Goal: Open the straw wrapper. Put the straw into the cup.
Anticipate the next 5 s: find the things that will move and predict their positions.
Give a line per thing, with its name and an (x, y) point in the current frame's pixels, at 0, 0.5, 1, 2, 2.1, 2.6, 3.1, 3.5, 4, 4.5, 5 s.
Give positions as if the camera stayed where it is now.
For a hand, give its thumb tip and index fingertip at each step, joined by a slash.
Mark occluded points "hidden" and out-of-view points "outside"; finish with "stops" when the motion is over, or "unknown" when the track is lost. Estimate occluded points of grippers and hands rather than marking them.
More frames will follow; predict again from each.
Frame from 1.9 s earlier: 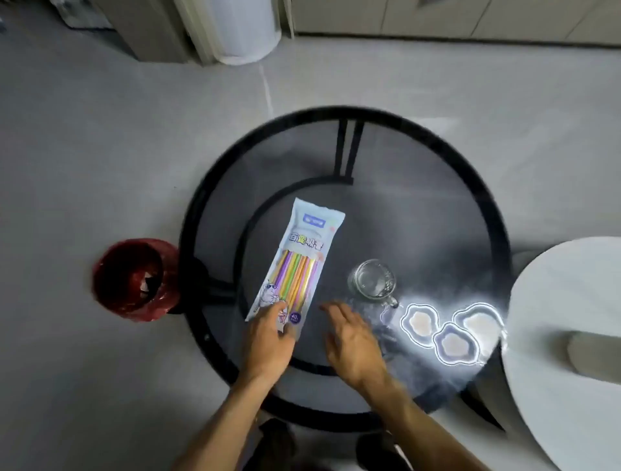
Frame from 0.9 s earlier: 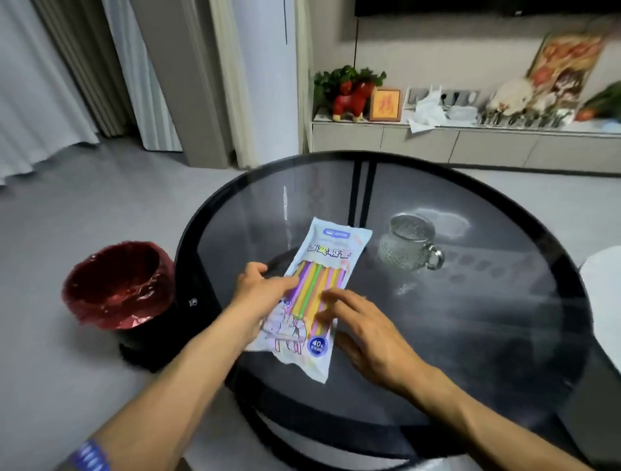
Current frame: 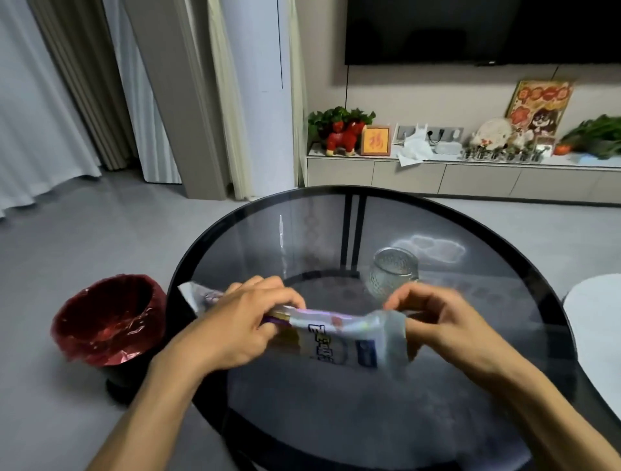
light blue packet of colorful straws: (306, 328) (313, 300) (319, 268) (333, 271) (321, 274) (320, 282) (306, 290) (326, 306) (316, 195) (287, 219) (277, 274)
left hand: (276, 324)/(305, 309) (311, 289)/(303, 260) (361, 312)/(352, 294) (315, 289)/(312, 292) (322, 298)/(320, 302) (312, 309)/(324, 299) (274, 302)/(287, 299) (308, 315)/(310, 313) (295, 247)/(303, 228) (303, 253)/(276, 236) (329, 344)/(335, 304)
right hand: (383, 321)/(383, 318) (378, 288)/(366, 306) (370, 292)/(347, 277) (359, 314)/(371, 325) (352, 315)/(362, 306) (358, 284)/(369, 302) (350, 302)/(339, 292) (341, 287)/(339, 316) (349, 226)/(337, 245) (340, 220)/(336, 210) (348, 310)/(354, 315)

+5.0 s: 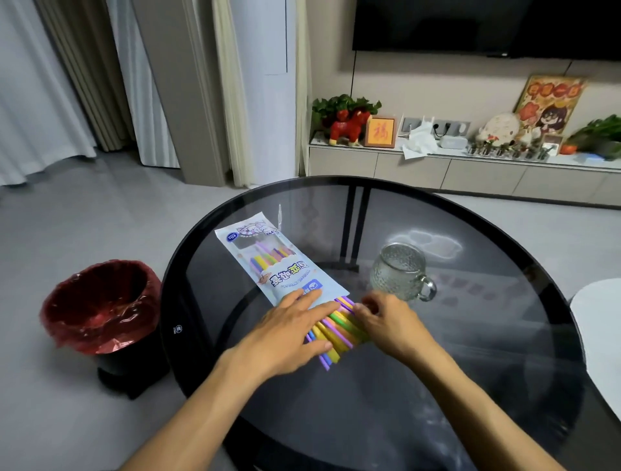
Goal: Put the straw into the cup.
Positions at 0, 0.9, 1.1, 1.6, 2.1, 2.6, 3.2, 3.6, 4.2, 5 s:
light blue packet of colorful straws: (279, 266) (275, 255) (276, 254) (275, 252) (275, 252) (275, 252) (275, 252) (275, 252) (275, 252) (252, 254)
bunch of purple, teal and orange straws: hidden (434, 262) (437, 256) (394, 279) (398, 275) (393, 272) (474, 225) (454, 236) stops
bunch of blue, red, purple and yellow straws: hidden (437, 316) (437, 316) (437, 316) (437, 316) (437, 316) (437, 316) (437, 316) (420, 321) (454, 310)
left hand: (331, 341)/(339, 300) (332, 317)/(333, 281) (332, 316)/(334, 280) (346, 286)/(370, 259) (388, 318)/(403, 323) (400, 332)/(397, 326) (346, 282)/(345, 273) (343, 287)/(344, 281) (332, 320)/(335, 286) (323, 311)/(323, 281)
right hand: (352, 306)/(358, 311) (471, 287)/(476, 309) (471, 281)/(469, 302) (423, 288)/(409, 313) (371, 293)/(367, 301) (379, 284)/(361, 281) (462, 222)/(457, 221) (425, 245)/(428, 242) (413, 327)/(418, 328) (420, 303)/(427, 308)

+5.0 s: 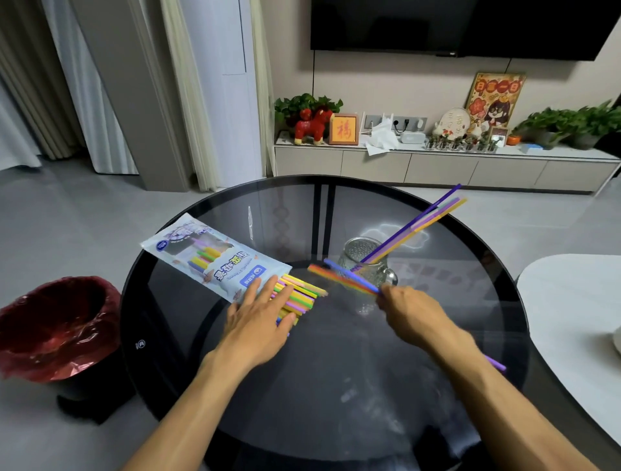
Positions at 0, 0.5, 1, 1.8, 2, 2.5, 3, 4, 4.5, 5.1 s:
light blue packet of colorful straws: (215, 260) (213, 261) (213, 261) (213, 261) (213, 261) (213, 261) (213, 261) (213, 261) (236, 259) (229, 253)
bunch of blue, red, purple and yellow straws: (393, 299) (349, 284) (307, 277) (315, 279) (333, 271) (354, 267) (383, 251) (416, 240) stops
bunch of yellow and green straws: hidden hidden hidden hidden hidden hidden hidden hidden (315, 293) (391, 247)
left hand: (292, 311)/(290, 281) (312, 305)/(321, 280) (323, 312)/(330, 318) (321, 317)/(335, 322) (334, 310)/(349, 310) (345, 323)/(357, 329) (334, 309)/(340, 291) (304, 319)/(299, 291) (299, 319)/(303, 294) (296, 295)/(291, 273)
right hand: (384, 294)/(390, 298) (336, 286)/(342, 286) (336, 270)/(337, 236) (349, 314)/(357, 327) (345, 285)/(344, 301) (351, 293)/(338, 262) (377, 247)/(372, 254) (355, 286)/(357, 302) (322, 294)/(333, 296) (433, 270)/(443, 295)

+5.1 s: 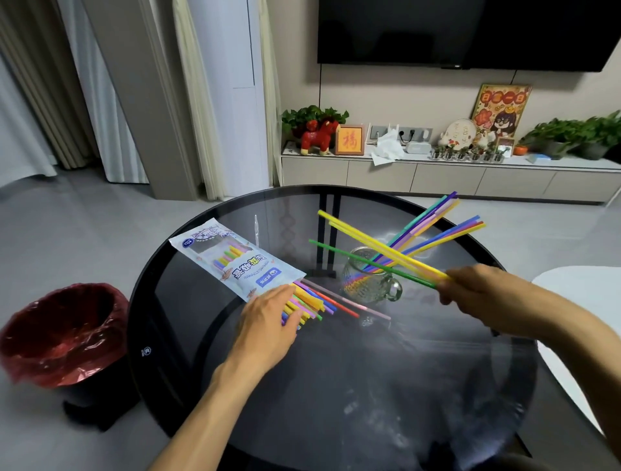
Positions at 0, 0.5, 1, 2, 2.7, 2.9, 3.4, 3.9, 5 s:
bunch of yellow and green straws: (393, 257) (342, 273) (345, 280) (451, 217) (414, 236) stops
bunch of red, blue and yellow straws: hidden hidden hidden hidden hidden hidden hidden (324, 299) (336, 282)
left hand: (299, 305)/(294, 283) (306, 290)/(322, 285) (346, 327)/(353, 339) (299, 279)/(311, 281) (308, 291)/(318, 289) (305, 306)/(305, 287) (312, 338)/(311, 309) (314, 335)/(312, 303) (301, 303)/(301, 263)
right hand: (435, 281)/(445, 306) (407, 234)/(369, 277) (331, 304)/(334, 307) (436, 214)/(436, 219) (394, 240)/(397, 263) (391, 273)/(399, 301) (321, 316)/(338, 319) (346, 304)/(351, 302) (384, 302)/(393, 324)

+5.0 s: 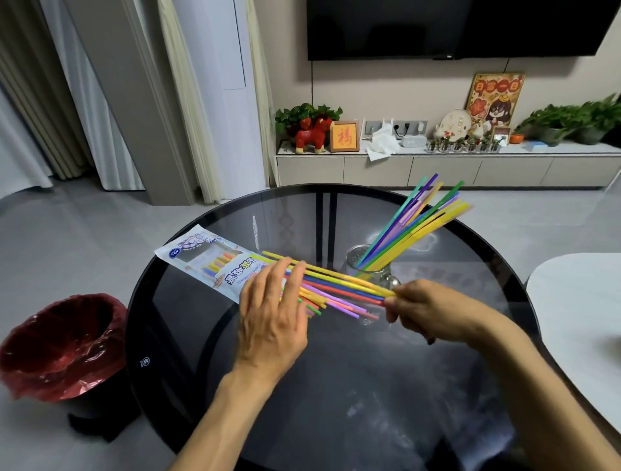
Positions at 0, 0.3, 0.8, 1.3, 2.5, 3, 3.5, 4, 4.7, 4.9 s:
bunch of red, blue and yellow straws: (335, 282) (337, 295) (333, 280) (336, 279) (393, 237) stops
bunch of pink, lilac and orange straws: hidden hidden hidden hidden hidden (316, 303) (309, 299) (339, 286) (340, 304) (322, 235)
left hand: (299, 305)/(297, 265) (305, 294)/(323, 280) (336, 317)/(346, 328) (339, 338)/(347, 346) (304, 319)/(301, 298) (286, 327)/(274, 298) (298, 341)/(291, 309) (298, 335)/(287, 300) (313, 294)/(329, 281) (331, 267)/(350, 267)
right hand: (384, 300)/(393, 323) (412, 238)/(380, 297) (342, 282)/(327, 271) (336, 291)/(325, 289) (396, 274)/(404, 291) (413, 322)/(413, 328) (332, 330)/(335, 321) (380, 304)/(382, 311) (368, 261)/(347, 322) (386, 241)/(359, 252)

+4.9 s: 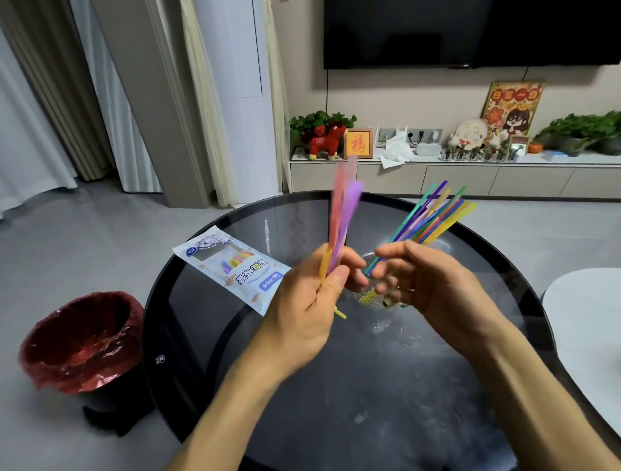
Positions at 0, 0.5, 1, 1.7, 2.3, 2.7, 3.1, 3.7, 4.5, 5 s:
bunch of pink, lilac and orange straws: (335, 243) (336, 291) (357, 271) (415, 243) stops
bunch of orange, purple and yellow straws: hidden hidden hidden hidden hidden (319, 314) (330, 310) (335, 310) (331, 308) (411, 292)
left hand: (343, 274)/(362, 275) (340, 346)/(357, 348) (333, 335)/(344, 308) (315, 306)/(320, 292) (311, 329)/(301, 300) (317, 350)/(313, 326) (316, 344)/(311, 320) (319, 334)/(310, 317) (319, 338)/(311, 314) (316, 334)/(301, 301)
right hand: (397, 250)/(371, 261) (330, 312)/(322, 309) (347, 283)/(343, 279) (407, 241)/(405, 236) (379, 298)/(393, 321) (322, 315)/(337, 322) (344, 319)/(356, 323) (353, 315)/(368, 333) (353, 320)/(356, 310) (416, 306)/(419, 319)

